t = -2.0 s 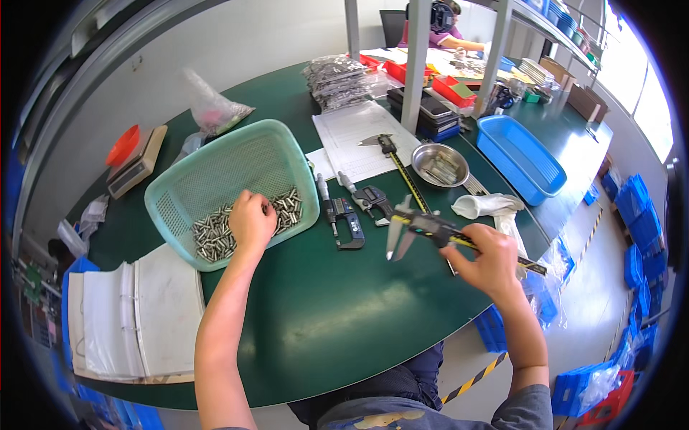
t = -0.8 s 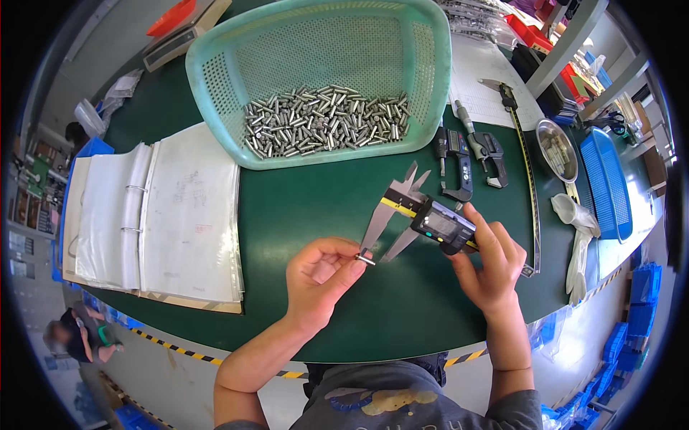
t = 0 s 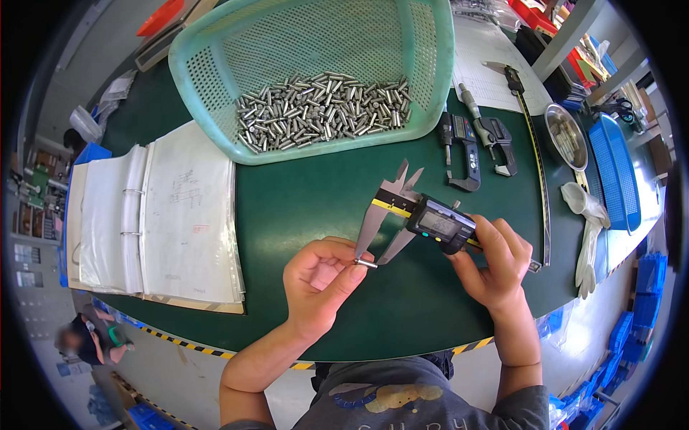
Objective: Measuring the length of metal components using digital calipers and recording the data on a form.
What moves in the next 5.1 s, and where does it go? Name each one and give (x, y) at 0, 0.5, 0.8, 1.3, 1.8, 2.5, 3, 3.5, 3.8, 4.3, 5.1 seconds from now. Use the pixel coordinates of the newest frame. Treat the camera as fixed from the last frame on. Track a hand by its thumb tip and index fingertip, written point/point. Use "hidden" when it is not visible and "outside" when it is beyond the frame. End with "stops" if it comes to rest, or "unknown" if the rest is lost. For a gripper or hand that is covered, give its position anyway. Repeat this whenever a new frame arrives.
digital caliper: (437, 223) (430, 224) (428, 222) (421, 224) (424, 226) (434, 216) (459, 195) (443, 218) (443, 216) (441, 218) (433, 214)
small metal pin: (366, 263) (361, 263) (360, 261) (335, 88) hidden hidden hidden hidden hidden hidden hidden
small metal pin: hidden hidden hidden hidden hidden hidden (358, 233) (368, 253) (367, 255) (365, 253) (363, 251)
left hand: (360, 272)/(352, 257) (357, 273)/(349, 257) (356, 270)/(347, 254) (331, 98)/(331, 81) (335, 98)/(336, 92) (317, 104)/(316, 98) (354, 242)/(357, 228) (364, 263)/(365, 249) (365, 265)/(364, 251) unknown
right hand: (450, 248)/(472, 218) (447, 250)/(472, 226) (445, 250)/(467, 222) (445, 251)/(462, 214) (438, 252)/(456, 214) (434, 240)/(455, 207) (465, 229)/(488, 194) (450, 246)/(469, 211) (450, 245)/(470, 210) (451, 247)/(471, 221) (448, 245)/(468, 219)

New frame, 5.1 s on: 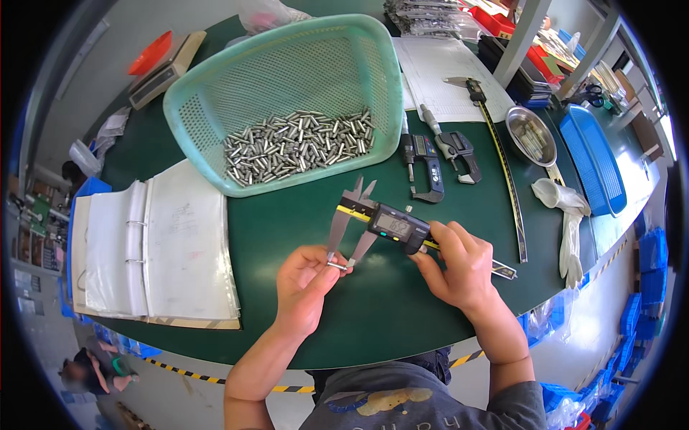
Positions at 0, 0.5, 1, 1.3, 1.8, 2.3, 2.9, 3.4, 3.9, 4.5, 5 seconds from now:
digital caliper: (398, 228) (398, 223) (421, 204) (404, 219) (410, 222) (409, 223) (409, 224) (407, 225) (403, 224) (431, 202) (447, 187)
small metal pin: hidden hidden (339, 218) (339, 248) (341, 256) (340, 257) (339, 259) (340, 259) (338, 260) hidden hidden
left hand: (331, 271)/(329, 256) (323, 133)/(323, 130) (332, 221)/(335, 211) (329, 251)/(332, 242) (333, 260)/(335, 250) (332, 261)/(331, 252) (332, 263)/(332, 254) (333, 264)/(332, 255) (328, 264)/(330, 254) (288, 128)/(283, 117) (332, 132)/(336, 124)
right hand: (416, 255)/(431, 229) (414, 249)/(428, 219) (431, 236)/(449, 203) (418, 248)/(433, 212) (421, 250)/(435, 216) (420, 251)/(434, 218) (421, 253)/(436, 223) (420, 252)/(440, 232) (416, 252)/(434, 226) (443, 233)/(458, 204) (453, 219)/(471, 193)

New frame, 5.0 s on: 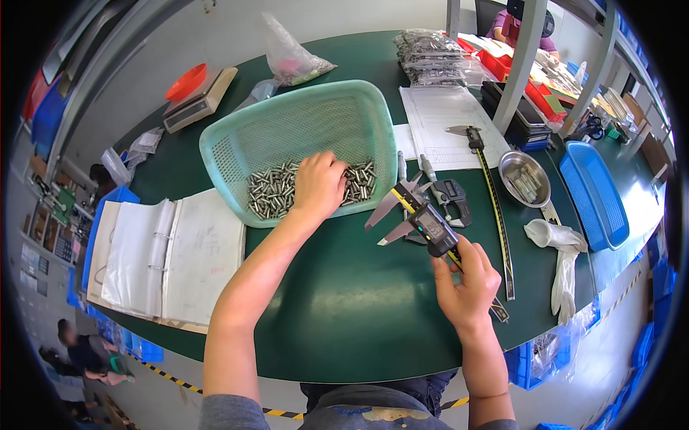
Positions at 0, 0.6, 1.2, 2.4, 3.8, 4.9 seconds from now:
digital caliper: (433, 229) (429, 228) (405, 257) (400, 264) (408, 246) (400, 303)
small metal pin: hidden hidden (330, 280) (333, 291) (245, 311) (196, 348)
left hand: (341, 177)/(344, 169) (338, 172)/(341, 169) (325, 282)/(324, 271) (329, 295)/(326, 285) (248, 317)/(243, 313) (199, 349)/(194, 351)
right hand: (438, 258)/(455, 234) (433, 256)/(451, 234) (417, 279)/(426, 250) (408, 287)/(421, 263) (416, 275)/(429, 262) (411, 319)/(428, 314)

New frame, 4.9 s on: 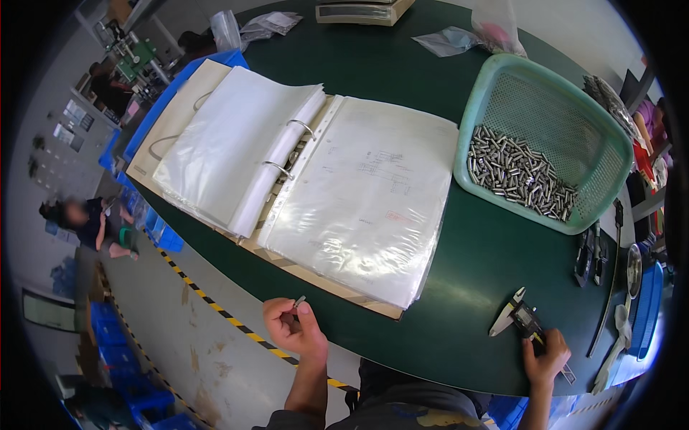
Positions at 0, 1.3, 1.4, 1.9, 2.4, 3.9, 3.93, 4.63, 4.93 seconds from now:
digital caliper: (526, 322) (513, 323) (520, 324) (523, 328) (528, 331) (529, 333) (529, 332) (520, 331) (533, 335)
small metal pin: (299, 301) (367, 286) (467, 284) (485, 306) hidden hidden hidden hidden (471, 282)
left hand: (303, 304)/(293, 304) (379, 291)/(372, 285) (458, 289)/(458, 282) (483, 308)/(486, 299) (478, 298)/(483, 293) (464, 263)/(468, 254) (465, 263)/(469, 255) (458, 274)/(463, 272) (460, 284)/(467, 282)
right hand: (529, 341)/(544, 342) (512, 339)/(531, 338) (516, 341)/(535, 341) (522, 345)/(540, 344) (526, 348)/(545, 344) (525, 348)/(544, 345) (526, 348)/(544, 345) (518, 344)/(537, 345) (529, 352)/(543, 353)

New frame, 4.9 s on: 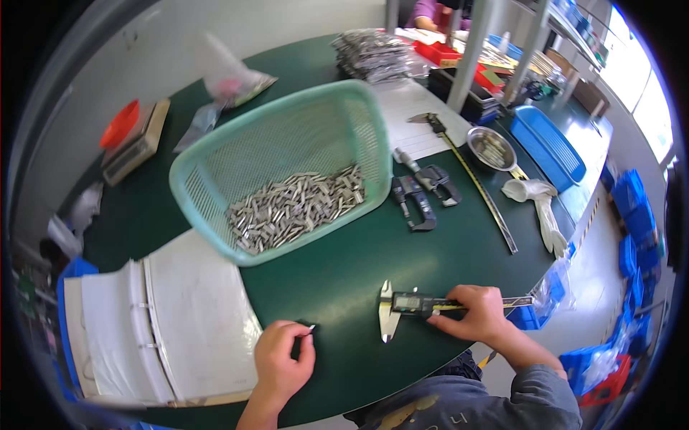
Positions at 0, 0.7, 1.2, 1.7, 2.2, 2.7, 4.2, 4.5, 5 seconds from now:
digital caliper: (422, 304) (423, 139) (419, 140) (430, 157) hidden hidden hidden hidden hidden
green plastic mesh basket: (286, 170) (286, 170) (285, 175) (289, 174) (416, 262) (523, 341) (637, 335) (650, 320) (653, 279)
left hand: (305, 335)/(304, 333) (186, 242)/(202, 256) (213, 238)/(225, 250) (210, 232)/(224, 239) (246, 238)/(256, 264) unknown
right hand: (433, 318)/(452, 303) (430, 151)/(430, 145) (436, 152)/(436, 149) (376, 160)/(390, 162) (518, 290)/(509, 291) (552, 380)/(552, 376) (623, 377)/(625, 376) unknown

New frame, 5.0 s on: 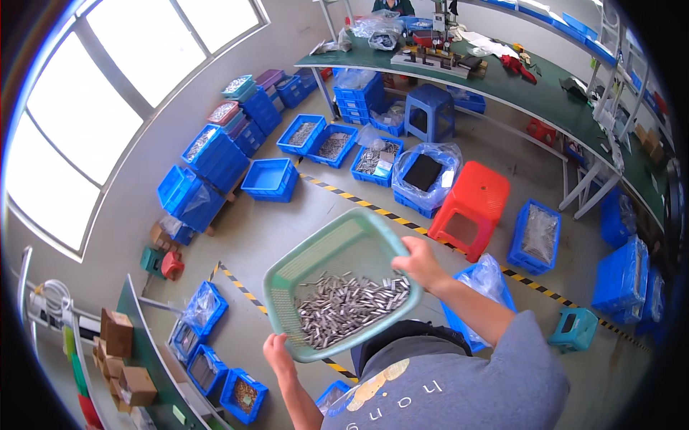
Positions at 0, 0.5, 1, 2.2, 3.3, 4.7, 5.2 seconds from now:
green plastic mesh basket: (342, 285) (303, 171) (317, 128) (356, 149) (340, 136) (415, 172) (401, 155)
left hand: (285, 331)/(289, 337) (259, 203)/(260, 210) (281, 148)/(282, 156) (343, 168)/(345, 172) (313, 134)/(316, 136) (321, 68)/(317, 60) unknown
right hand: (397, 260)/(397, 256) (336, 165)/(337, 160) (339, 122)/(340, 120) (365, 142)/(363, 139) (340, 139)/(341, 139) (411, 186)/(416, 185) (400, 154)/(406, 148)

